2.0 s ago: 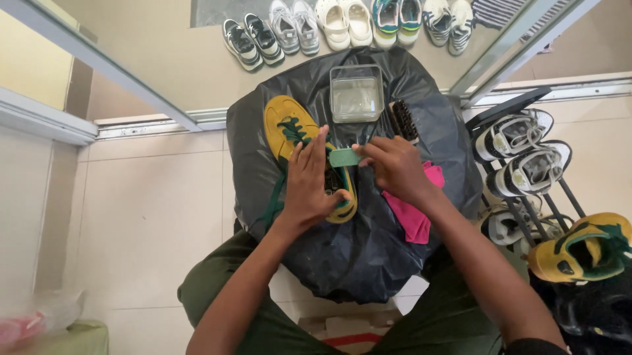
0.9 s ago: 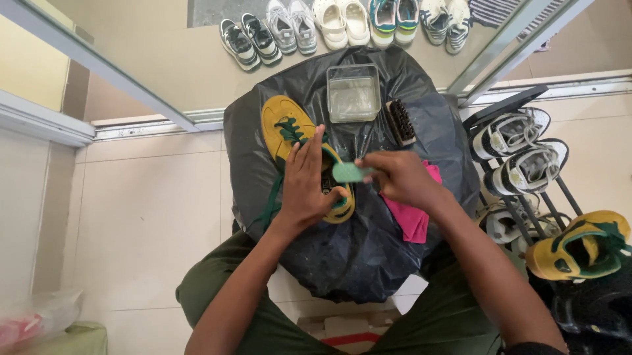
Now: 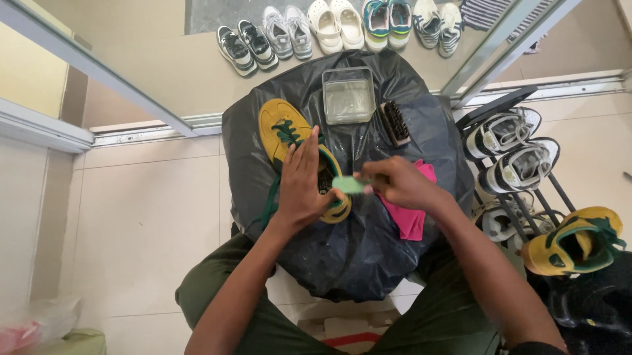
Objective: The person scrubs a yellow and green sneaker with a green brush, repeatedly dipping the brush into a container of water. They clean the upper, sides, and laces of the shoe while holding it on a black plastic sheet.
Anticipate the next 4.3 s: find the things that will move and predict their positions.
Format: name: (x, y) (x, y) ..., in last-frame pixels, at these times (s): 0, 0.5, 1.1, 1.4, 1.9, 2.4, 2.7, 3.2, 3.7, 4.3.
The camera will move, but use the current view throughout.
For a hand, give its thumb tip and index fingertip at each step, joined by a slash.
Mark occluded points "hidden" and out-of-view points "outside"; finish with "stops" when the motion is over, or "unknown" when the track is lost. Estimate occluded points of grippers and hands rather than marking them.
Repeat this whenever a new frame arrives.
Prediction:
green scrub brush: (357, 183) (348, 157) (362, 185) (355, 180) (355, 210) (352, 212) (345, 178) (355, 217) (335, 161) (333, 156)
left hand: (349, 202)/(316, 131) (349, 202)/(316, 130) (337, 184)/(321, 131) (338, 181)/(321, 131) (334, 172)/(323, 133) (331, 170)/(320, 132) (333, 172)/(321, 135) (330, 170)/(319, 133) (337, 177)/(319, 135) (341, 184)/(319, 136)
right hand: (368, 190)/(366, 187) (356, 158)/(350, 155) (367, 192)/(366, 188) (366, 188)/(364, 185) (356, 221)/(356, 214) (354, 224)/(354, 220) (346, 185)/(347, 185) (357, 230)/(357, 224) (339, 165)/(337, 165) (338, 156)/(336, 158)

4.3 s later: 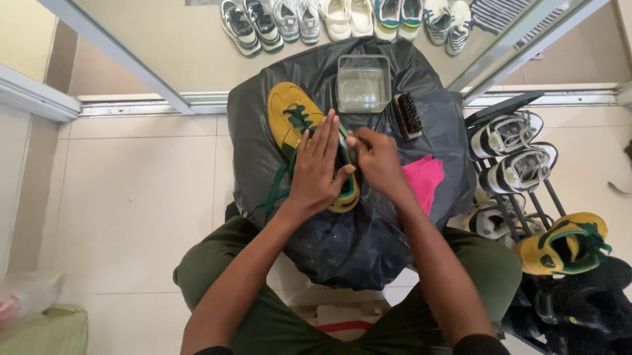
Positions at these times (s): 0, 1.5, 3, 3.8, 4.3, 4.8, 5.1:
yellow and green sneaker: (312, 146) (314, 146) (314, 141) (316, 164) stops
green scrub brush: (348, 140) (394, 175) (395, 100) (365, 175) (333, 222) (345, 186) (335, 207)
left hand: (357, 168)/(339, 118) (363, 164)/(344, 117) (355, 147)/(338, 148) (302, 171)/(300, 182) (307, 174)/(301, 180) (303, 178)/(294, 161) (303, 176)/(294, 178)
right hand: (353, 140)/(350, 143) (401, 188)/(398, 178) (397, 111)/(401, 96) (369, 182)/(359, 156) (339, 225)/(335, 220) (351, 190)/(353, 186) (342, 206)/(347, 207)

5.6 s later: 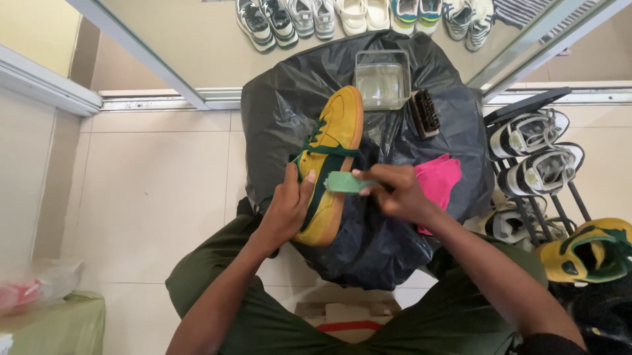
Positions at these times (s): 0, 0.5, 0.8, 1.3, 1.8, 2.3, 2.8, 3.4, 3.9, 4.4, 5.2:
green scrub brush: (354, 182) (346, 214) (358, 186) (345, 219) (336, 229) (347, 200) (333, 244) (342, 217) (339, 223) (336, 231) (403, 86)
left hand: (313, 182)/(294, 158) (311, 177)/(292, 161) (312, 176)/(292, 163) (310, 181)/(301, 185) (312, 182)/(305, 187) (311, 178)/(305, 186) (313, 182)/(307, 182) (312, 179)/(305, 186) (312, 180)/(304, 183) (310, 180)/(293, 162) (307, 165)/(305, 177)
right hand: (361, 188)/(364, 186) (357, 213)/(350, 215) (375, 190)/(369, 190) (353, 217)/(348, 218) (354, 229)/(349, 232) (360, 199)/(352, 197) (356, 246)/(349, 247) (354, 219)/(349, 215) (353, 226)/(347, 224) (351, 232)/(345, 229) (412, 104)/(407, 92)

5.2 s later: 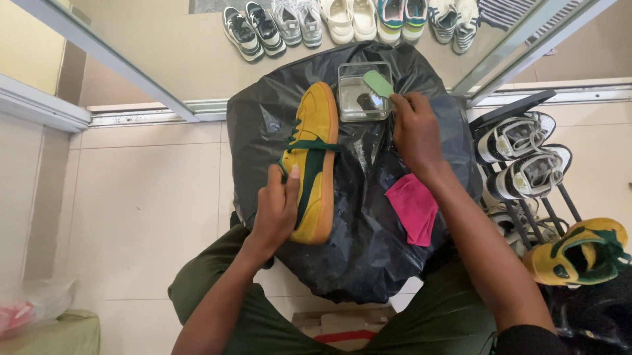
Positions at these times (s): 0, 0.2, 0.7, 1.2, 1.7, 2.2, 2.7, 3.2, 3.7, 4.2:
green scrub brush: (386, 91) (383, 93) (383, 100) (393, 93) (394, 96) (384, 101) (352, 128) (344, 139) (365, 139) (291, 112)
left hand: (294, 173)/(293, 185) (294, 173)/(293, 185) (297, 175)/(296, 188) (296, 175)/(295, 190) (298, 177)/(297, 187) (299, 177)/(297, 187) (300, 176)/(298, 187) (299, 175)/(299, 185) (299, 174)/(298, 185) (306, 180)/(293, 187)
right hand: (396, 108)/(391, 96) (392, 106)/(388, 99) (399, 111)/(386, 102) (406, 111)/(400, 100) (398, 107)/(408, 79) (392, 114)/(390, 103) (343, 159)/(346, 142) (348, 162)/(348, 154) (366, 156)/(371, 157) (311, 104)/(301, 101)

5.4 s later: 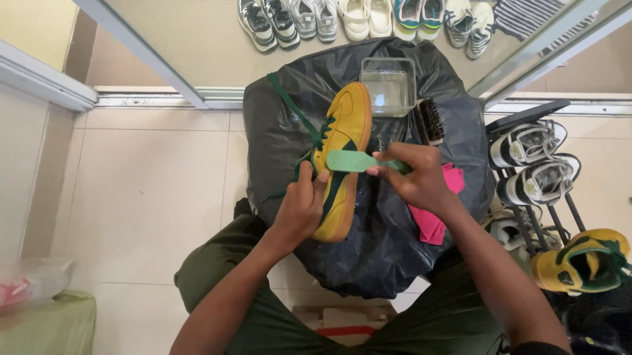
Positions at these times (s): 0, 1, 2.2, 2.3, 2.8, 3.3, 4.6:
green scrub brush: (365, 163) (367, 160) (367, 163) (370, 152) (368, 152) (368, 135) (357, 194)
left hand: (327, 178)/(315, 158) (323, 189)/(325, 174) (352, 206)/(320, 166) (354, 206)/(321, 167) (353, 204)/(318, 165) (353, 205)/(320, 165) (352, 207)/(315, 161)
right hand: (367, 168)/(380, 160) (370, 165)/(383, 161) (371, 169)/(385, 163) (376, 154)/(387, 154) (375, 155)/(387, 156) (372, 132)/(387, 148) (359, 196)/(371, 187)

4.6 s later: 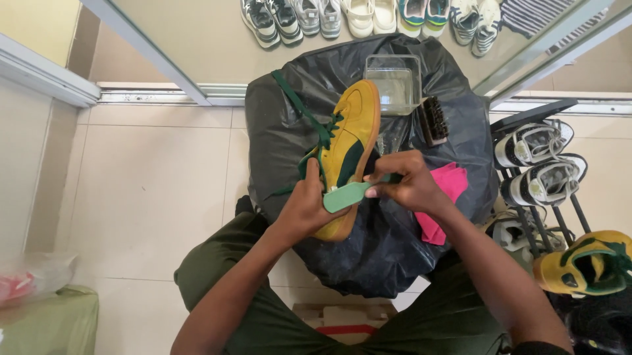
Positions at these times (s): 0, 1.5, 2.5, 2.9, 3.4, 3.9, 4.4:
green scrub brush: (358, 191) (428, 92) (411, 88) (416, 89) (408, 132) (363, 179) (358, 186)
left hand: (353, 205)/(316, 157) (356, 200)/(311, 159) (354, 199)/(314, 164) (353, 199)/(314, 164) (354, 201)/(321, 166) stops
right hand: (361, 193)/(372, 185) (432, 106)/(443, 95) (412, 95)/(419, 96) (425, 102)/(424, 103) (409, 135)/(413, 134) (372, 175)/(364, 160) (362, 191)/(351, 178)

